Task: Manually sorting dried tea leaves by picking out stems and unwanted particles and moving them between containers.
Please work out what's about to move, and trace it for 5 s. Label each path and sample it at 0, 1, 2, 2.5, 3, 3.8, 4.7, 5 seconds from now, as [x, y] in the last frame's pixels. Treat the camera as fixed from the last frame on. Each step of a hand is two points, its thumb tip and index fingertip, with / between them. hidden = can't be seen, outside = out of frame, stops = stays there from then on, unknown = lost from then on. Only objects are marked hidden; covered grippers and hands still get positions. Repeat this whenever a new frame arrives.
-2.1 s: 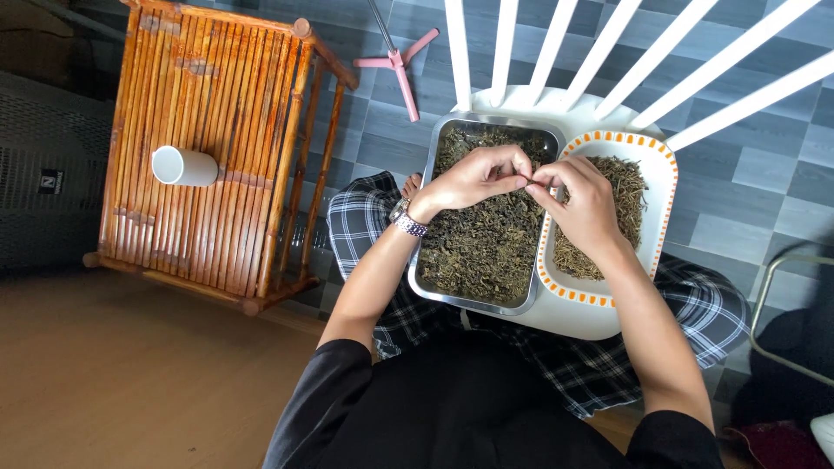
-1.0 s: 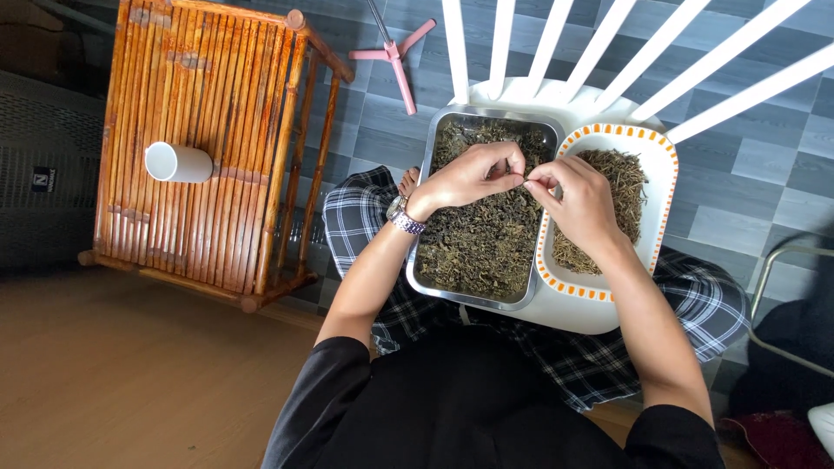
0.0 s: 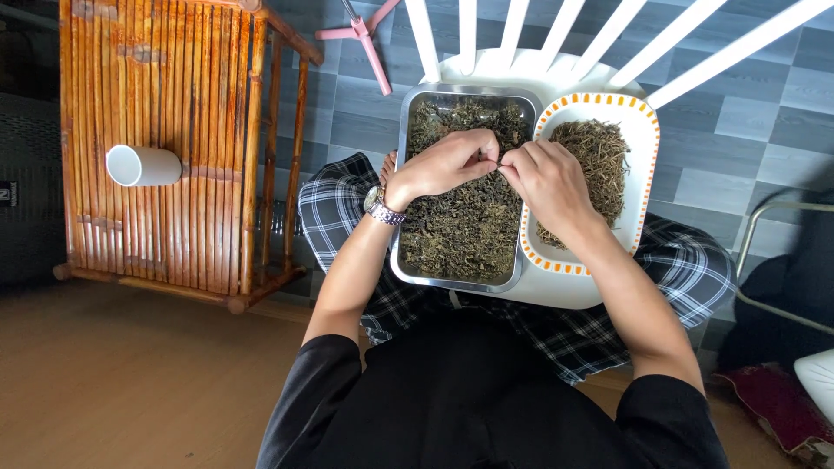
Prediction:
small dried tea stem: [499, 164] [502, 164] [510, 160] [508, 159] [515, 153] hidden hidden hidden
left hand: [492, 160]/[491, 161] [493, 164]/[490, 169] [506, 166]/[505, 164] [496, 150]/[489, 158] [479, 161]/[468, 158] [499, 194]/[500, 165] [493, 157]/[469, 154] [494, 145]/[474, 149]
right hand: [509, 158]/[512, 167] [513, 160]/[518, 171] [510, 162]/[514, 163] [512, 157]/[516, 159] [521, 151]/[523, 154] [522, 157]/[527, 154] [493, 210]/[499, 204] [450, 252]/[426, 226]

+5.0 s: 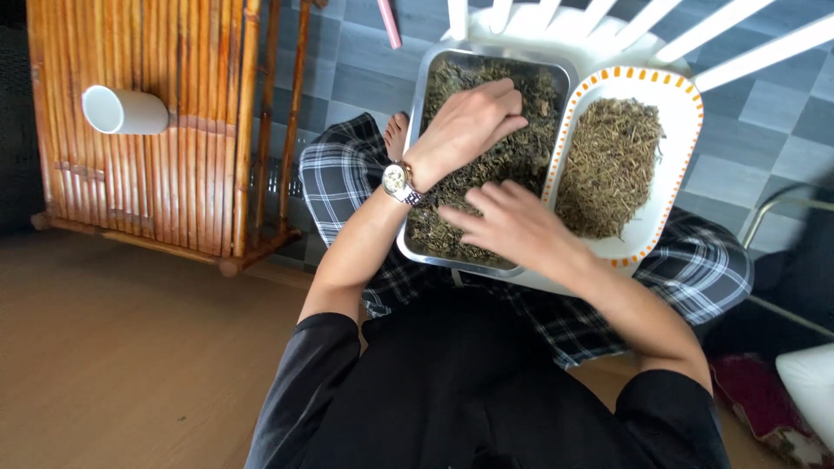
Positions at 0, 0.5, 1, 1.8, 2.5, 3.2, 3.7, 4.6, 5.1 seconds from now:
left hand: [523, 117]/[501, 121] [522, 123]/[509, 125] [517, 114]/[506, 103] [517, 116]/[507, 106] [525, 113]/[514, 112] [512, 146]/[509, 158] [512, 150]/[505, 157] [516, 152]/[517, 154] [517, 152]/[515, 152]
right hand: [466, 230]/[442, 203] [469, 219]/[458, 198] [519, 167]/[507, 140] [495, 186]/[492, 181] [487, 186]/[499, 185] [520, 152]/[524, 147] [519, 152]/[523, 148] [522, 147]/[533, 155] [524, 146]/[532, 151]

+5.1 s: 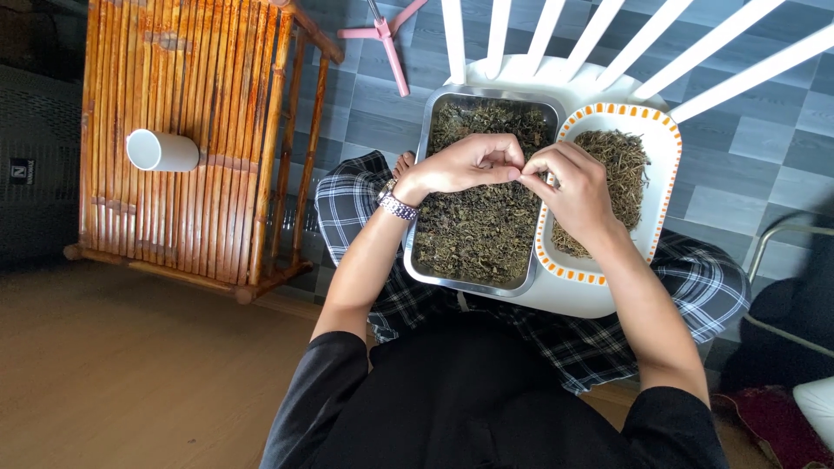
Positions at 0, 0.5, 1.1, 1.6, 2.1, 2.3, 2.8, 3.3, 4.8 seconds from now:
left hand: [517, 172]/[516, 173] [516, 165]/[517, 170] [502, 148]/[505, 145] [504, 142]/[492, 142] [509, 155]/[505, 151] [508, 161]/[509, 161] [507, 163]/[504, 167] [522, 172]/[520, 178] [507, 158]/[506, 151]
right hand: [524, 168]/[531, 172] [523, 169]/[528, 169] [570, 171]/[570, 171] [578, 203]/[584, 203] [523, 183]/[531, 175] [530, 177]/[537, 173] [536, 179]/[539, 177] [530, 181]/[529, 169] [582, 168]/[584, 168]

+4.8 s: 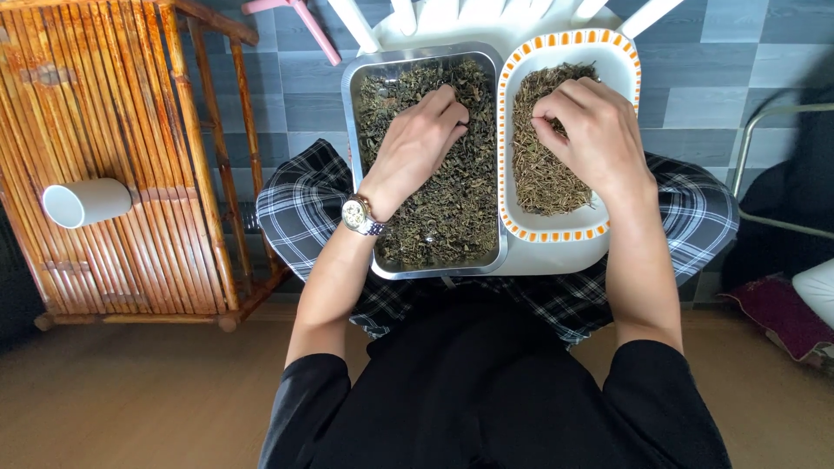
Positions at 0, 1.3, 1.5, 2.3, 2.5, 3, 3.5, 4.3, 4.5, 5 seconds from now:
left hand: [460, 126]/[456, 119] [464, 130]/[471, 114] [465, 129]/[471, 109] [464, 142]/[464, 133] [463, 139]/[471, 115] [460, 234]/[486, 144] [452, 156]/[472, 140] [470, 124]/[468, 105] [465, 121]/[467, 104] [463, 123]/[468, 102]
right hand: [545, 118]/[546, 119] [533, 120]/[539, 117] [534, 119]/[540, 116] [536, 120]/[541, 119] [536, 121]/[541, 120] [533, 123]/[541, 121] [535, 124]/[543, 122] [508, 182]/[503, 179] [506, 182]/[501, 179] [487, 179]/[493, 183]

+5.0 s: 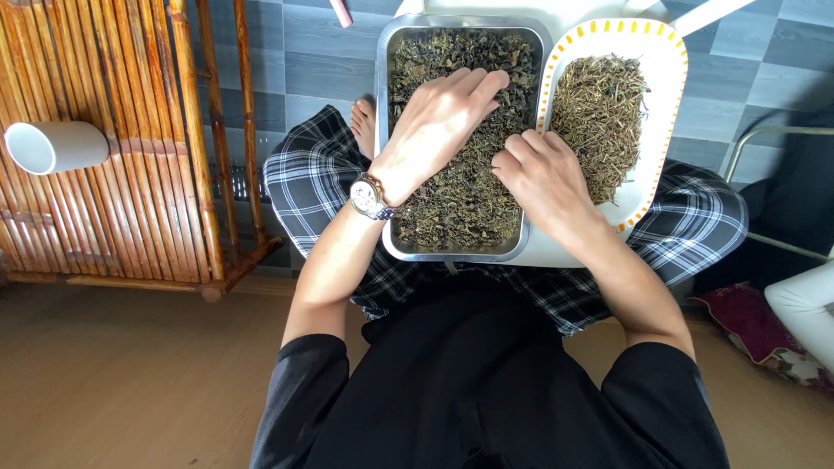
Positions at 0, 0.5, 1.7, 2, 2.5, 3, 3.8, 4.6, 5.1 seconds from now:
left hand: [488, 100]/[498, 77] [486, 102]/[493, 84] [516, 114]/[514, 96] [486, 200]/[473, 152] [458, 200]/[459, 169] [456, 189]/[454, 177] [466, 172]/[467, 159] [464, 173]/[464, 165] [471, 174]/[467, 173]
right hand: [502, 163]/[508, 167] [499, 161]/[501, 158] [495, 152]/[484, 146] [495, 155]/[491, 152] [461, 212]/[463, 167] [462, 182]/[459, 174] [463, 169]/[463, 161] [465, 170]/[471, 165] [466, 164]/[471, 159]

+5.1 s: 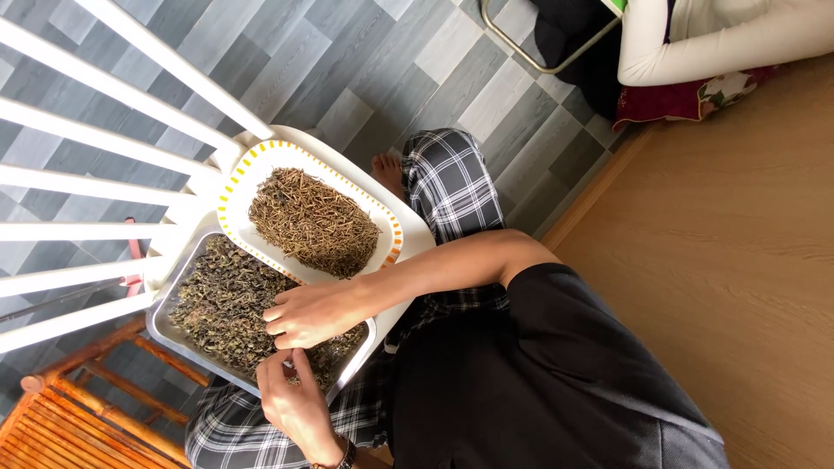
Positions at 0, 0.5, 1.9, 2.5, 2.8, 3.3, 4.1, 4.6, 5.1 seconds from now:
left hand: [298, 353]/[294, 359] [297, 354]/[292, 356] [305, 351]/[277, 351] [283, 356]/[274, 354] [273, 360]/[266, 358] [280, 363]/[265, 367] [298, 354]/[283, 350] [284, 368]/[274, 358] [301, 358]/[297, 354]
right hand: [299, 337]/[297, 332] [303, 332]/[293, 335] [291, 329]/[291, 325] [311, 264]/[311, 260] [298, 256]/[307, 249] [274, 264]/[273, 260] [280, 258]/[279, 252] [292, 256]/[288, 250] [293, 263]/[294, 257]

